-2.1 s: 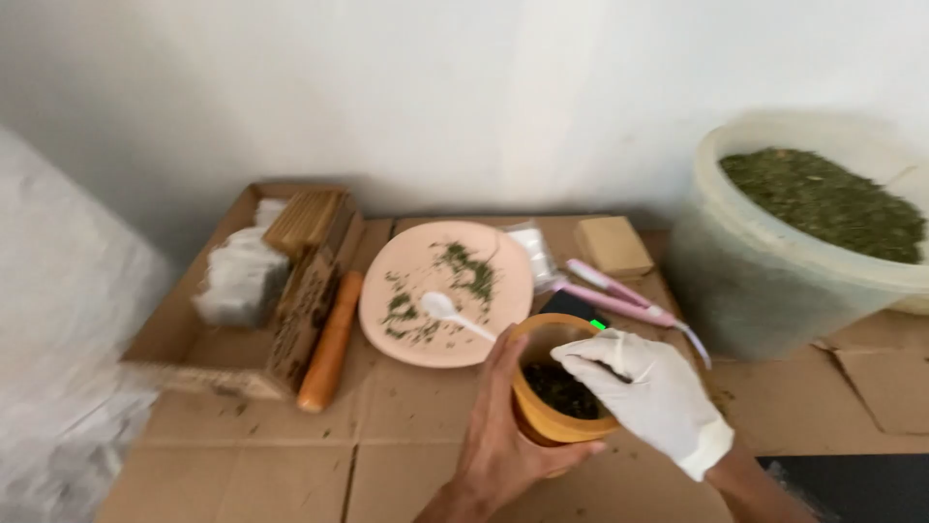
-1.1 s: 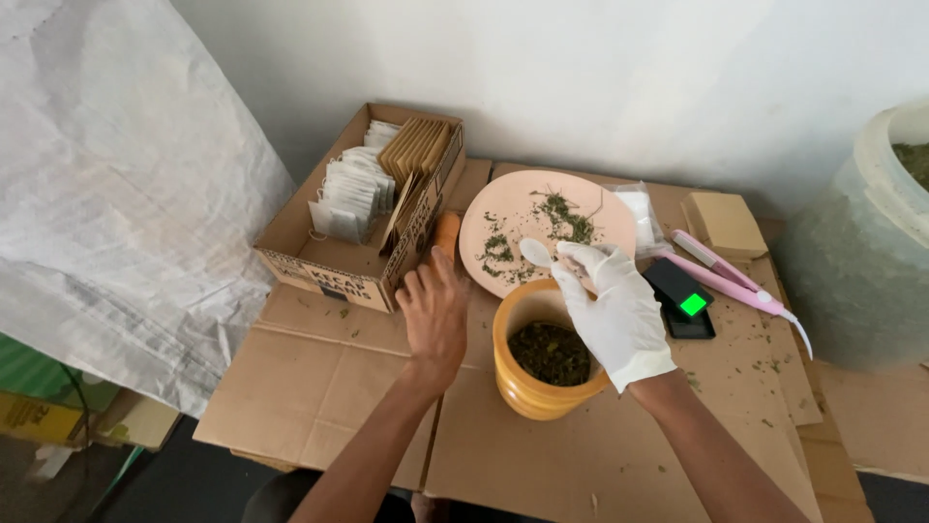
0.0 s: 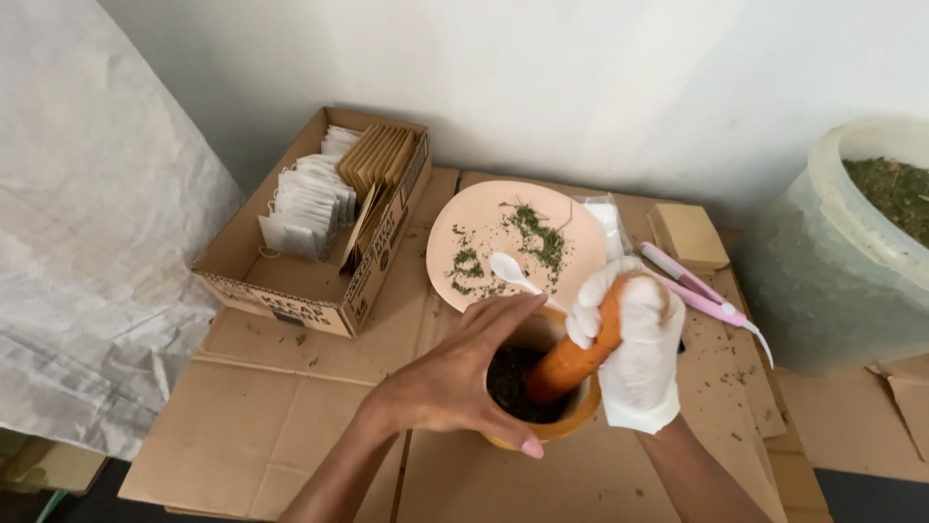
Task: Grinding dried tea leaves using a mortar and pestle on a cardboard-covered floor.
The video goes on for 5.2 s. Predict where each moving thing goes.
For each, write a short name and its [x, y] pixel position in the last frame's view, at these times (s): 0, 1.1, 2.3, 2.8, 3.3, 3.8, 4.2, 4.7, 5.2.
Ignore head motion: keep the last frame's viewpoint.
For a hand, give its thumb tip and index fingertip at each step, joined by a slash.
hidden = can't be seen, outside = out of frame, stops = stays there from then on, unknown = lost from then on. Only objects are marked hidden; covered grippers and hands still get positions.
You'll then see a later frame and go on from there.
yellow-orange wooden mortar: [537, 381] [552, 393] [550, 382] [547, 393] [551, 390] [560, 386] stops
orange wooden pestle: [588, 344] [555, 346] [576, 358] [556, 346] [565, 351] [588, 318] [589, 316] [585, 334] [588, 351]
left hand: [538, 454]/[541, 297] [569, 450]/[546, 288] [571, 451]/[539, 280] [571, 449]/[541, 283] [573, 447]/[562, 301] [571, 449]/[542, 285] [573, 450]/[541, 287] stops
right hand: [640, 279]/[587, 303] [559, 272]/[547, 343] [573, 297]/[568, 358] [566, 290]/[548, 336] [539, 293]/[562, 357] [603, 274]/[585, 335] [612, 264]/[596, 322] [566, 271]/[569, 330] [588, 271]/[586, 339]

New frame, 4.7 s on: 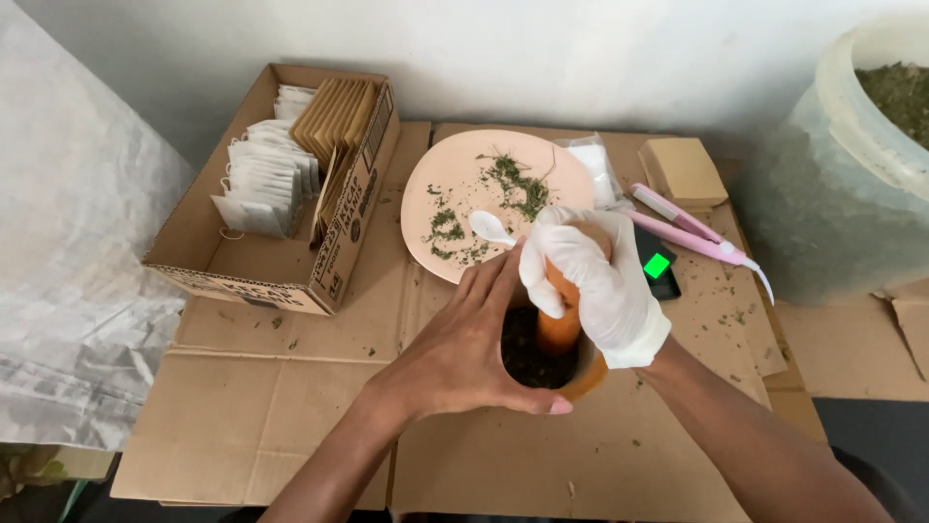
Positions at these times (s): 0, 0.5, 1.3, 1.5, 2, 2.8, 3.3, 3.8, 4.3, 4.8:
orange wooden pestle: [563, 295] [568, 313] [563, 287] [550, 307] [543, 311] [542, 316] [541, 301] [560, 300] [570, 319] [539, 318]
left hand: [568, 414]/[530, 238] [568, 416]/[525, 239] [567, 416]/[519, 231] [568, 416]/[527, 232] [564, 418]/[528, 238] [559, 416]/[521, 233] [565, 415]/[526, 232] [562, 419]/[523, 234] [564, 416]/[525, 236] [562, 415]/[545, 253]
right hand: [536, 228]/[546, 292] [562, 224]/[566, 300] [553, 192]/[537, 255] [539, 205]/[523, 268] [535, 255]/[533, 317] [493, 259]/[509, 304] [562, 226]/[535, 288] [546, 207]/[552, 286] [536, 219]/[522, 294] [536, 229]/[527, 292]

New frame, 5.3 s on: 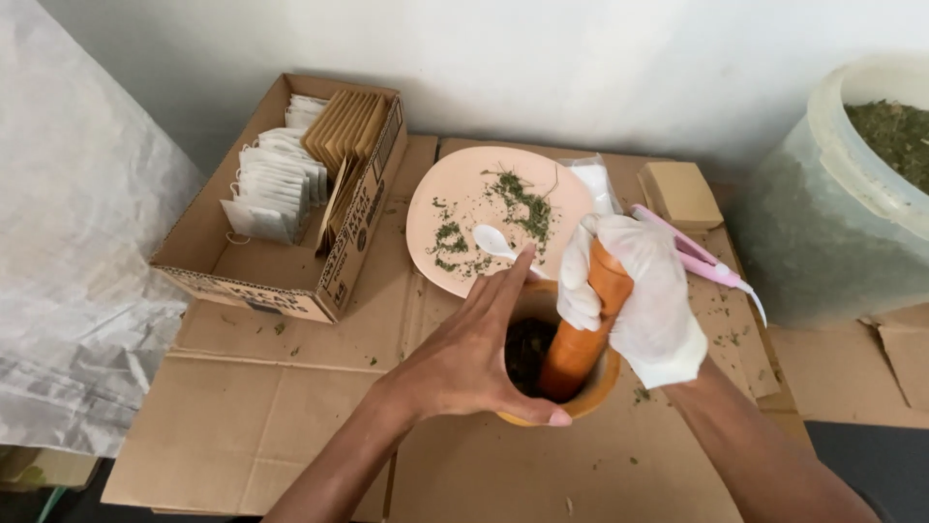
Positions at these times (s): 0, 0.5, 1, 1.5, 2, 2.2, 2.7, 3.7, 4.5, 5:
yellow-orange wooden mortar: [556, 356] [558, 355] [555, 365] [544, 384] [549, 371] [542, 379] [536, 377] [553, 363] [550, 355] [558, 371]
orange wooden pestle: [588, 318] [575, 307] [562, 316] [559, 341] [561, 317] [533, 336] [540, 327] [583, 316] [584, 313] [566, 324]
left hand: [564, 426]/[528, 247] [568, 428]/[539, 248] [568, 428]/[536, 251] [565, 434]/[542, 256] [568, 430]/[549, 257] [568, 432]/[565, 295] [557, 428]/[550, 266] [565, 427]/[534, 253] [563, 418]/[530, 259] [558, 453]/[534, 264]
right hand: [595, 229]/[578, 280] [568, 229]/[551, 290] [589, 240]/[548, 287] [515, 314]/[511, 338] [539, 274]/[544, 326] [514, 279]/[532, 350] [523, 281]/[518, 317] [578, 263]/[569, 328] [603, 229]/[576, 303] [553, 261]/[549, 325]

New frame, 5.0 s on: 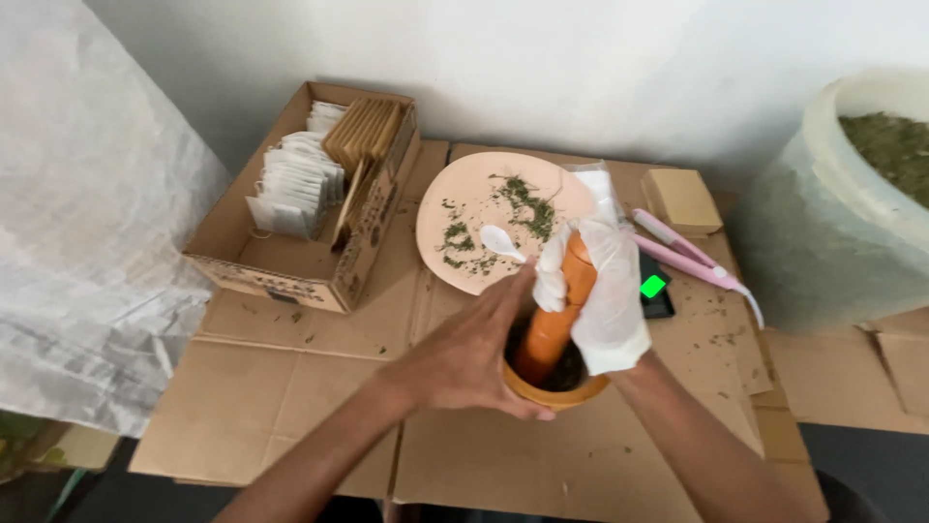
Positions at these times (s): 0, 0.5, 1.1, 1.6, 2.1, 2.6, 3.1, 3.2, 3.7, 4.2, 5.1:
yellow-orange wooden mortar: [555, 357] [569, 349] [572, 345] [567, 348] [575, 349] [575, 350] [576, 349] [572, 358] [583, 353] [568, 320] [575, 335]
orange wooden pestle: [559, 308] [570, 293] [590, 299] [562, 293] [595, 287] [607, 296] [590, 308] [572, 307] [600, 292] [640, 301] [597, 278]
left hand: [552, 432]/[535, 259] [565, 418]/[555, 247] [564, 419]/[558, 249] [562, 416]/[564, 262] [568, 418]/[567, 257] [571, 418]/[573, 274] [575, 415]/[575, 290] [587, 424]/[562, 293] [590, 425]/[571, 263] [580, 410]/[549, 237] [586, 394]/[559, 247]
right hand: [548, 250]/[545, 309] [597, 222]/[562, 265] [587, 222]/[567, 292] [571, 202]/[564, 264] [590, 220]/[563, 267] [591, 214]/[578, 280] [558, 229]/[558, 292] [562, 219]/[563, 284] [594, 219]/[577, 275] [684, 234]/[626, 292] [596, 201]/[577, 254]

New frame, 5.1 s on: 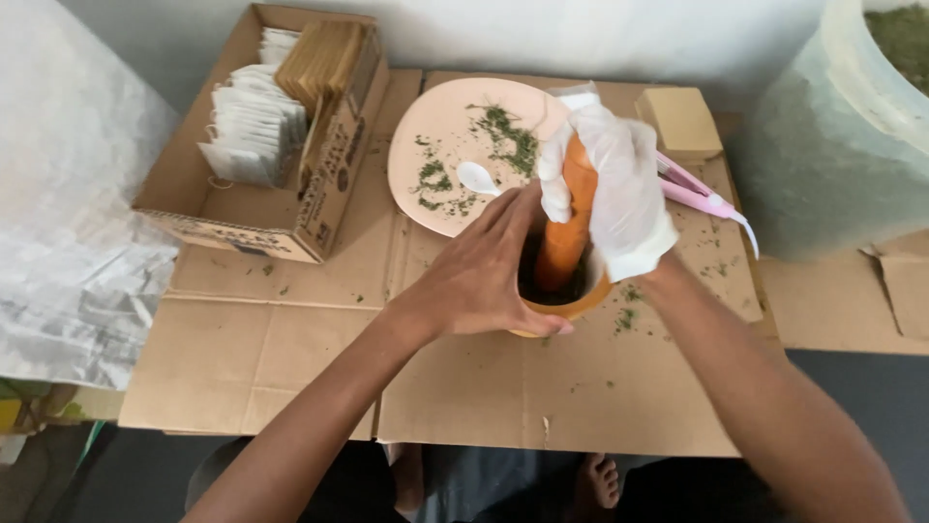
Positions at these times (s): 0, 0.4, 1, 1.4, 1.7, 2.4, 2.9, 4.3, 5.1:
orange wooden pestle: [570, 212] [577, 217] [548, 235] [567, 216] [610, 224] [573, 246] [582, 250] [574, 202] [623, 195]
left hand: [568, 335]/[539, 181] [572, 339]/[550, 191] [585, 349]/[548, 206] [580, 346]/[542, 188] [575, 348]/[543, 182] [581, 344]/[541, 176] [583, 345]/[538, 181] [588, 340]/[540, 183] [591, 342]/[541, 178]
right hand: [565, 120]/[549, 186] [589, 148]/[550, 205] [529, 140]/[525, 206] [552, 131]/[525, 181] [641, 110]/[598, 175] [577, 153]/[547, 232] [602, 161]/[562, 256] [667, 98]/[591, 153] [729, 112]/[650, 144]

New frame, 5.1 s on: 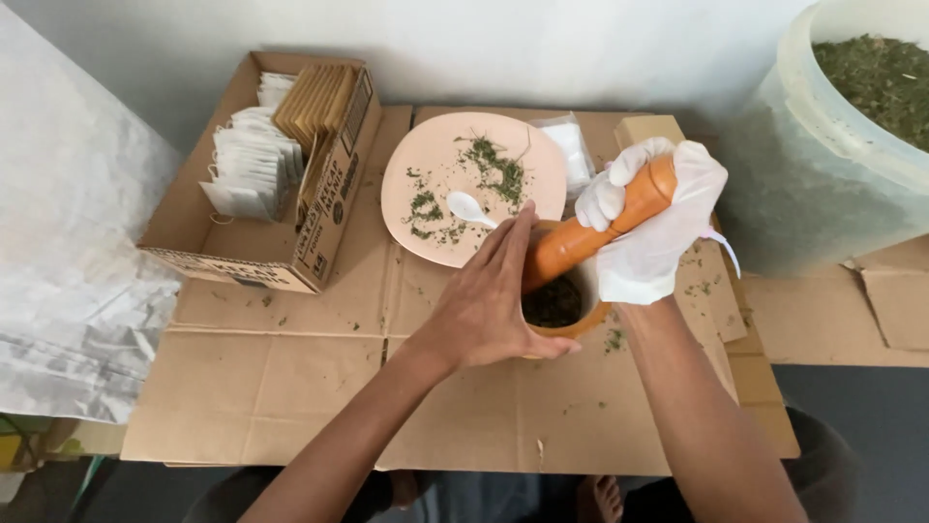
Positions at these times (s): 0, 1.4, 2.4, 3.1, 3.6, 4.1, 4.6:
orange wooden pestle: [602, 221] [563, 246] [552, 245] [597, 242] [577, 251] [558, 272] [603, 254]
left hand: [579, 361]/[527, 206] [580, 363]/[528, 207] [584, 360]/[529, 215] [597, 361]/[552, 212] [594, 340]/[521, 198] [579, 369]/[552, 217] [566, 354]/[537, 197]
right hand: [693, 145]/[624, 175] [538, 175]/[532, 242] [526, 168]/[519, 239] [597, 171]/[577, 246] [569, 170]/[556, 247] [543, 197]/[536, 264] [649, 170]/[613, 213]

